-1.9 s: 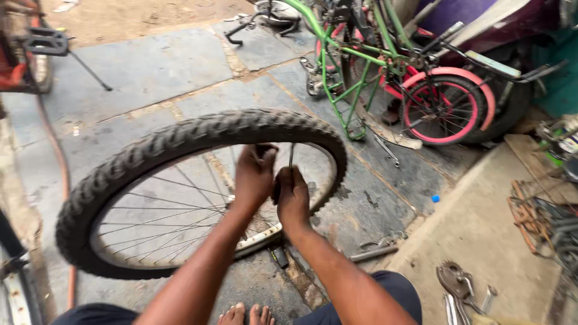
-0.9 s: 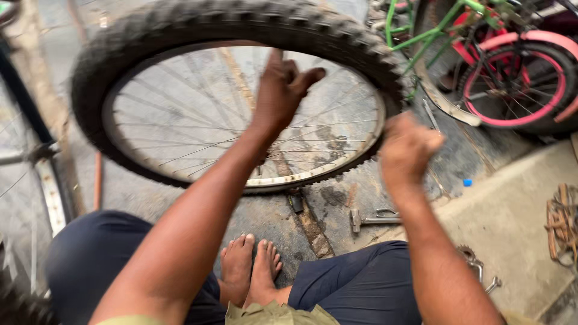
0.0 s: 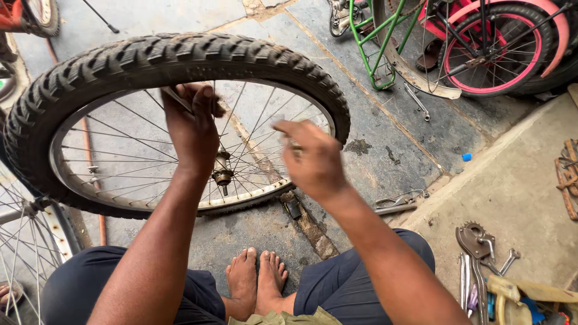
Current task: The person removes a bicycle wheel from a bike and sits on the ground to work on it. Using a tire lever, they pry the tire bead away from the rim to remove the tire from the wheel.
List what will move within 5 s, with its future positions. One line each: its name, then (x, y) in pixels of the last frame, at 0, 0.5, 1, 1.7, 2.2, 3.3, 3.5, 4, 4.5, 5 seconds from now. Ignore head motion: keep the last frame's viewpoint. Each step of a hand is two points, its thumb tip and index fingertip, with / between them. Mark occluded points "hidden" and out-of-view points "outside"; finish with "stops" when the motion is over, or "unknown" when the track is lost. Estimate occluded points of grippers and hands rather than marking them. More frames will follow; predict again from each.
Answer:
bicycle wheel with knobby black tire: (179, 126) (160, 130) (154, 143) (163, 160) (192, 154) (361, 106) (363, 98) (368, 77) (372, 87) (364, 101)
metal tire lever: (179, 99) (132, 113) (112, 139) (153, 164) hidden hidden hidden hidden hidden hidden
metal tire lever: (293, 146) (214, 137) (206, 152) (191, 175) (294, 209) (493, 109) (485, 116) (545, 97) (532, 128) (490, 115)
left hand: (203, 83)/(198, 83) (164, 92)/(155, 95) (135, 117)/(102, 108) (173, 135)/(123, 73) (256, 109)/(240, 72) (429, 105)/(419, 68) (437, 111)/(421, 85) (483, 82)/(472, 67) (463, 83)/(461, 49) (452, 111)/(446, 87)
right hand: (283, 141)/(274, 128) (195, 142)/(188, 125) (184, 151)/(175, 163) (191, 166)/(180, 166) (293, 228)/(291, 215) (505, 112)/(500, 102) (508, 113)/(501, 107) (539, 106)/(547, 103) (545, 139)/(542, 135) (514, 115)/(512, 110)

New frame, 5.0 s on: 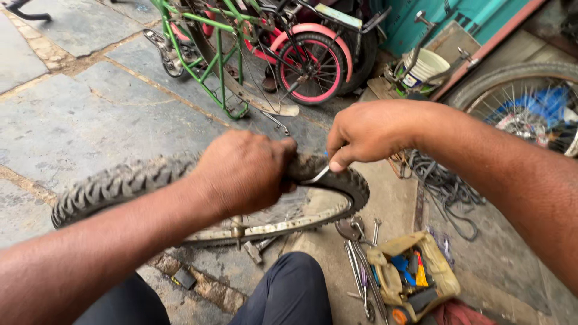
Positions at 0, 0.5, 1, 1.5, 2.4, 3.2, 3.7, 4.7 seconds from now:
bicycle wheel with knobby black tire: (212, 199) (213, 193) (230, 181) (234, 191) (229, 206) (208, 213) (208, 209) (206, 229)
metal tire lever: hidden hidden (236, 173) (256, 188) hidden hidden hidden hidden
metal tire lever: (322, 173) (334, 166) (340, 151) (349, 167) (353, 184) (356, 196) (346, 182) (351, 201)
left hand: (291, 185)/(280, 163) (300, 157)/(301, 148) (250, 205)/(220, 181) (259, 199)/(226, 176) (268, 212)/(261, 191) (273, 215)/(277, 205) (263, 203)/(264, 194) (270, 233)/(280, 222)
right hand: (335, 173)/(334, 163) (342, 164)/(346, 159) (353, 159)/(356, 155) (360, 175)/(362, 170) (361, 189)/(358, 179) (361, 200)/(369, 196) (349, 185)/(351, 176) (355, 204)/(368, 199)

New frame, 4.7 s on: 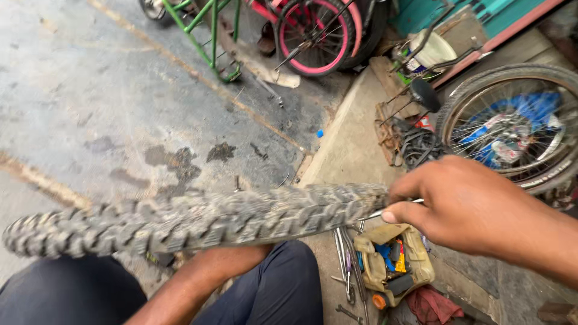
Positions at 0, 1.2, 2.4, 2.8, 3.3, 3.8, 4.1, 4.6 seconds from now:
bicycle wheel with knobby black tire: (199, 221) (189, 203) (134, 249) (119, 257) (83, 264) (99, 311) outside (71, 301)
metal tire lever: hidden (192, 200) outside outside outside outside outside outside
metal tire lever: (379, 213) (308, 145) hidden (211, 165) (104, 128) outside outside outside
left hand: (273, 232)/(284, 218) (201, 194)/(195, 191) (5, 234)/outside outside outside outside outside outside
right hand: (386, 219)/(398, 212) (289, 182)/(315, 134) (208, 210)/(251, 141) (195, 227)/(235, 173) (95, 214)/(165, 141) outside/(97, 217) outside/(45, 234) outside

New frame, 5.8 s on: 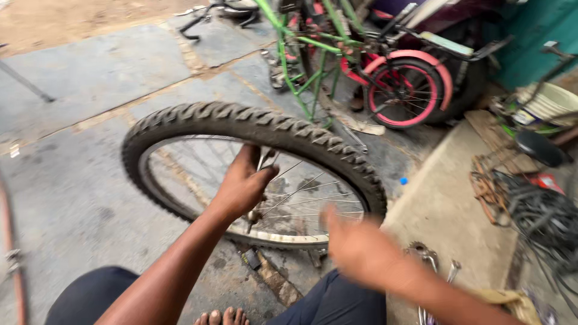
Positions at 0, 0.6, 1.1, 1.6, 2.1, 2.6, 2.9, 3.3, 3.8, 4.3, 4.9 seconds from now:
bicycle wheel with knobby black tire: (255, 176) (252, 178) (249, 174) (238, 194) (234, 192) (231, 187) (236, 183) (234, 178) (227, 179) (215, 182) (222, 171)
metal tire lever: (264, 167) (267, 207) (298, 236) (317, 239) (297, 179) (278, 169) (283, 154) (275, 146) (254, 151) (229, 156) (222, 151)
metal tire lever: hidden (355, 182) (370, 195) (370, 189) (350, 173) (320, 170) (319, 163) (305, 161) (308, 158) (319, 185) (314, 259)
left hand: (280, 162)/(268, 136) (287, 193)/(283, 174) (313, 206)/(303, 186) (328, 209)/(315, 187) (309, 179)/(298, 180) (298, 156)/(288, 156) (303, 147)/(291, 143) (293, 145)/(288, 133) (279, 147)/(278, 141) (251, 149)/(248, 136) (250, 144)/(249, 141)
right hand: (343, 237)/(329, 197) (372, 186)/(360, 177) (388, 199)/(386, 193) (373, 189)/(374, 180) (359, 184)/(356, 177) (326, 172)/(319, 171) (325, 173)/(328, 168) (304, 168)/(299, 169) (309, 174)/(307, 177) (331, 196)/(323, 175) (323, 263)/(322, 254)

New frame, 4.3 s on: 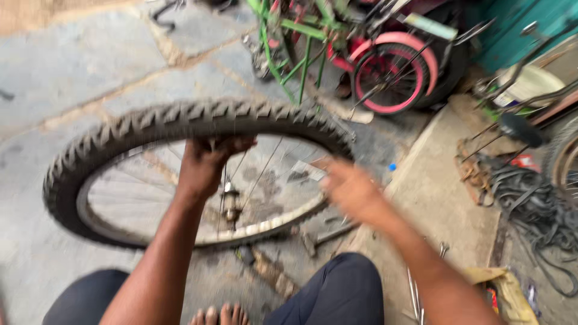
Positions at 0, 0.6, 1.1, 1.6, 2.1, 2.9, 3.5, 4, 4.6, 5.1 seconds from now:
bicycle wheel with knobby black tire: (199, 176) (205, 163) (202, 177) (198, 212) (228, 220) (222, 218) (201, 236) (200, 251) (213, 243) (201, 215)
metal tire lever: (212, 146) (203, 141) (213, 166) hidden hidden hidden hidden hidden hidden hidden
metal tire lever: (311, 171) (308, 244) (347, 161) (337, 180) (373, 204) (376, 192) (350, 213) (344, 230) (350, 227) (344, 203)
left hand: (236, 138)/(231, 124) (234, 133)/(233, 129) (247, 161)/(247, 153) (258, 229)/(264, 205) (276, 226)/(281, 213) (277, 238)/(292, 222) (253, 256)/(258, 241) (258, 261)/(265, 241) (268, 240)/(275, 226) (270, 203)/(274, 195)
right hand: (324, 181)/(314, 160) (318, 247)/(316, 239) (352, 170)/(348, 157) (346, 179)/(347, 176) (369, 201)/(374, 200) (382, 191)/(380, 188) (356, 219)/(356, 214) (362, 227)/(369, 226) (346, 231)/(357, 224) (354, 219)/(358, 212)

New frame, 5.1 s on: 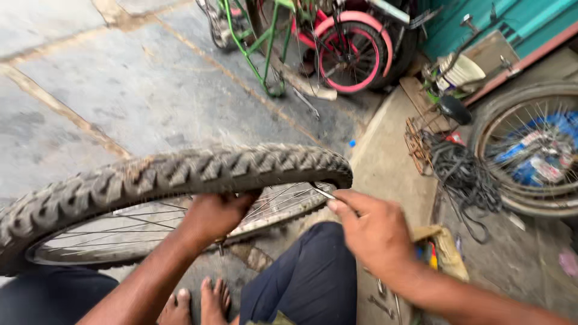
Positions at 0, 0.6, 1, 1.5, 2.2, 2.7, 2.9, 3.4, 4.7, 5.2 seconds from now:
bicycle wheel with knobby black tire: (176, 209) (182, 189) (184, 183) (170, 180) (165, 208) (179, 203) (192, 192) (181, 199) hidden hidden
metal tire lever: (326, 193) (290, 159) (275, 163) (293, 168) (328, 179) (333, 172) (339, 166) (340, 175) hidden hidden
left hand: (250, 194)/(253, 186) (253, 148)/(251, 140) (248, 141)/(247, 133) (216, 138)/(216, 128) (204, 205)/(200, 185) (211, 233)/(217, 219) (227, 222)/(235, 204) (236, 186)/(235, 183) unknown
right hand: (337, 208)/(339, 201) (284, 168)/(276, 166) (268, 177)/(262, 177) (289, 215)/(280, 202) (330, 186)/(327, 175) (336, 182)/(339, 178) (341, 173)/(345, 170) (339, 179)/(344, 175) unknown

